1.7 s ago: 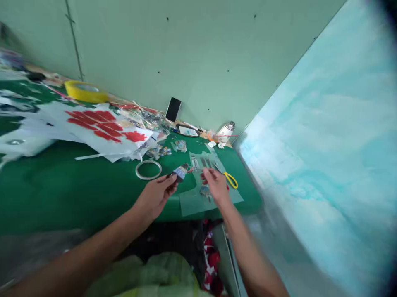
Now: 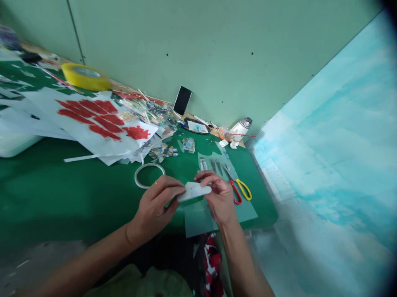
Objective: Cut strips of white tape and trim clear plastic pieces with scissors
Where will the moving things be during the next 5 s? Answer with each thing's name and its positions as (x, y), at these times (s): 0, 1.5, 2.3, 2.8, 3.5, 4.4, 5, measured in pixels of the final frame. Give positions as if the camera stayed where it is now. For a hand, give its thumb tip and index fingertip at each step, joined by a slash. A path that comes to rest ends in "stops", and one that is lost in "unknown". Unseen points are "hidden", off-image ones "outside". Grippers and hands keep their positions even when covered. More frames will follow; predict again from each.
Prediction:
small printed paper cutout with white back: (194, 191) (184, 193) (180, 188) stops
thin roll of white tape: (150, 176) (150, 176) (151, 175) (157, 187) (152, 209) (140, 213) (134, 200)
small clear plastic scrap: hidden hidden hidden hidden (129, 179) (148, 158) (164, 162)
left hand: (178, 194)/(188, 194) (177, 189)/(180, 184) (154, 187)/(152, 189) (156, 200)/(157, 203) (143, 228)/(146, 230) (127, 235)/(131, 234) (140, 185)/(140, 188)
right hand: (200, 189)/(203, 187) (186, 189)/(187, 179) (187, 179)/(186, 176) (171, 177)/(171, 177) (160, 189)/(162, 188) (151, 160)/(153, 160) (166, 166)/(171, 166)

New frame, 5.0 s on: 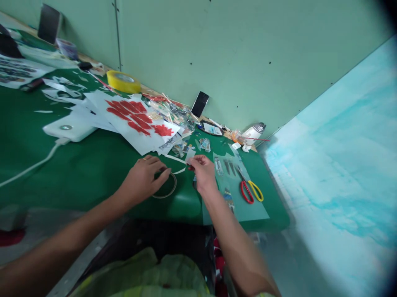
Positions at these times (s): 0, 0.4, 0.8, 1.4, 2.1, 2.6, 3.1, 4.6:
thin roll of white tape: (164, 184) (166, 184) (166, 184) (166, 184) (166, 184) (166, 184) (166, 184) (184, 203)
small clear plastic scrap: (190, 154) (191, 157) (197, 160) (198, 160) hidden hidden hidden hidden
left hand: (170, 172)/(168, 175) (179, 158)/(178, 167) (178, 157)/(178, 161) unknown
right hand: (190, 159)/(194, 159) (189, 161)/(192, 163) (197, 161)/(200, 164) (195, 164)/(201, 162) (196, 165)/(195, 165) (197, 164)/(194, 158) (199, 163)/(195, 159) (215, 172)/(205, 170)

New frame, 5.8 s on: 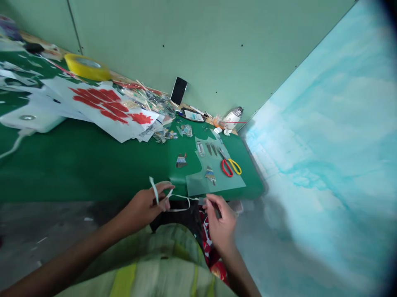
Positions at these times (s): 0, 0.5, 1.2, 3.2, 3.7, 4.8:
small printed paper cutout with white back: (181, 161) (181, 161) (181, 164) (182, 148) stops
thin roll of white tape: (174, 203) (159, 191) (154, 153) (155, 167) (155, 167) (158, 157)
small clear plastic scrap: hidden hidden hidden (167, 184) (167, 184) (182, 167)
left hand: (170, 201)/(176, 192) (163, 194)/(167, 187) (158, 150)/(163, 148) (175, 161)/(182, 159) (171, 162)/(181, 168) (175, 154)/(174, 162)
right hand: (210, 203)/(205, 198) (196, 175)/(193, 177) (180, 168)/(182, 162) (184, 143)/(177, 139) (186, 140)/(181, 137) (188, 171)/(190, 174)

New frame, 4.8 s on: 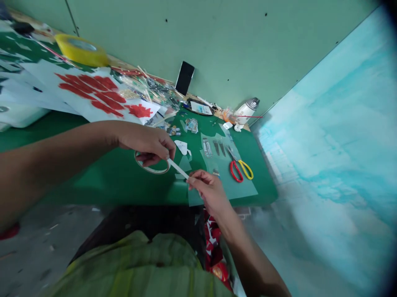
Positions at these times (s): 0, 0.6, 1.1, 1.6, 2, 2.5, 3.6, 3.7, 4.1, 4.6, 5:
thin roll of white tape: (153, 161) (152, 178) (149, 197) (166, 209) (163, 216) (140, 237) (126, 226) (127, 219) (129, 198) (149, 161) (144, 154)
small clear plastic scrap: (181, 176) (203, 196) (195, 191) (187, 186) (181, 182) (176, 222) (195, 238) (193, 231) (205, 210) (206, 177) (205, 171)
left hand: (172, 160)/(171, 168) (172, 173)/(177, 182) (166, 191)/(168, 188) (180, 181)/(182, 201) (188, 189)/(182, 204) (170, 217)/(151, 239) (152, 220)/(121, 239) unknown
right hand: (189, 180)/(191, 183) (203, 180)/(209, 181) (201, 177)/(203, 181) (186, 194)/(183, 196) (179, 213)/(174, 213) (178, 223)/(168, 200) (178, 227)/(184, 222) (183, 226)/(188, 221) (193, 202)/(198, 201) (197, 171)/(200, 169) (200, 165)/(194, 164)

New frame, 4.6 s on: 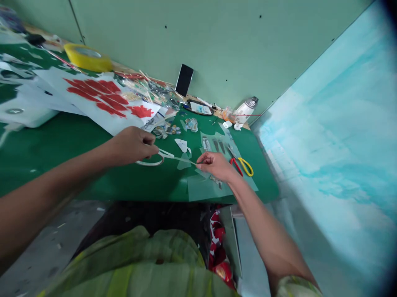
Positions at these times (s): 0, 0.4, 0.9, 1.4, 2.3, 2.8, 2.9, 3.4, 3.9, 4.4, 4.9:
thin roll of white tape: (150, 157) (145, 151) (140, 144) (137, 145) (143, 146) (143, 147) (142, 147) (143, 147) (142, 147) (139, 145) (141, 151)
left hand: (153, 150)/(143, 153) (163, 147)/(157, 151) (160, 155)/(159, 162) (158, 158)/(158, 165) (164, 161)/(163, 167) (164, 161)/(162, 168) (164, 161)/(163, 168) (166, 162)/(165, 168) (166, 160)/(163, 166) (163, 157)/(161, 163) (162, 156)/(160, 158)
right hand: (196, 166)/(199, 165) (199, 162)/(193, 160) (200, 165)/(194, 164) (198, 165)/(192, 167) (199, 164)/(194, 167) (198, 165)/(194, 167) (198, 165)/(194, 167) (196, 165)/(195, 165) (194, 158)/(197, 160) (192, 159)/(196, 160) (237, 160)/(235, 155)

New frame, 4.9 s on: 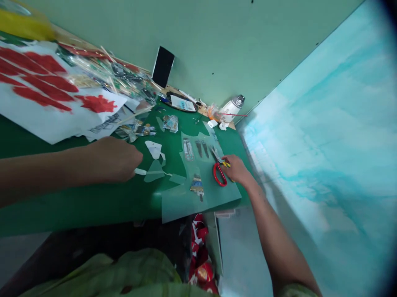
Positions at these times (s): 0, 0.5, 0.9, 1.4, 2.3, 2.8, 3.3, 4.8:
thin roll of white tape: (89, 164) (92, 174) (92, 176) (92, 182) (92, 183) (90, 183) (84, 189) (72, 210)
scissors with red and yellow handles: (221, 167) (220, 168) (237, 169) (146, 241) (147, 236) (147, 229) hidden (150, 223)
left hand: (127, 167)/(123, 170) (132, 166)/(122, 169) (131, 164)/(120, 167) (133, 166)/(123, 171) (133, 167)/(121, 170) (132, 167)/(118, 170) (126, 171)/(112, 173) (106, 184)/(82, 196)
right hand: (221, 166)/(219, 160) (220, 175)/(222, 160) (229, 173)/(227, 162) (135, 234)/(131, 225) (141, 218)/(136, 231) (138, 212)/(141, 231) unknown

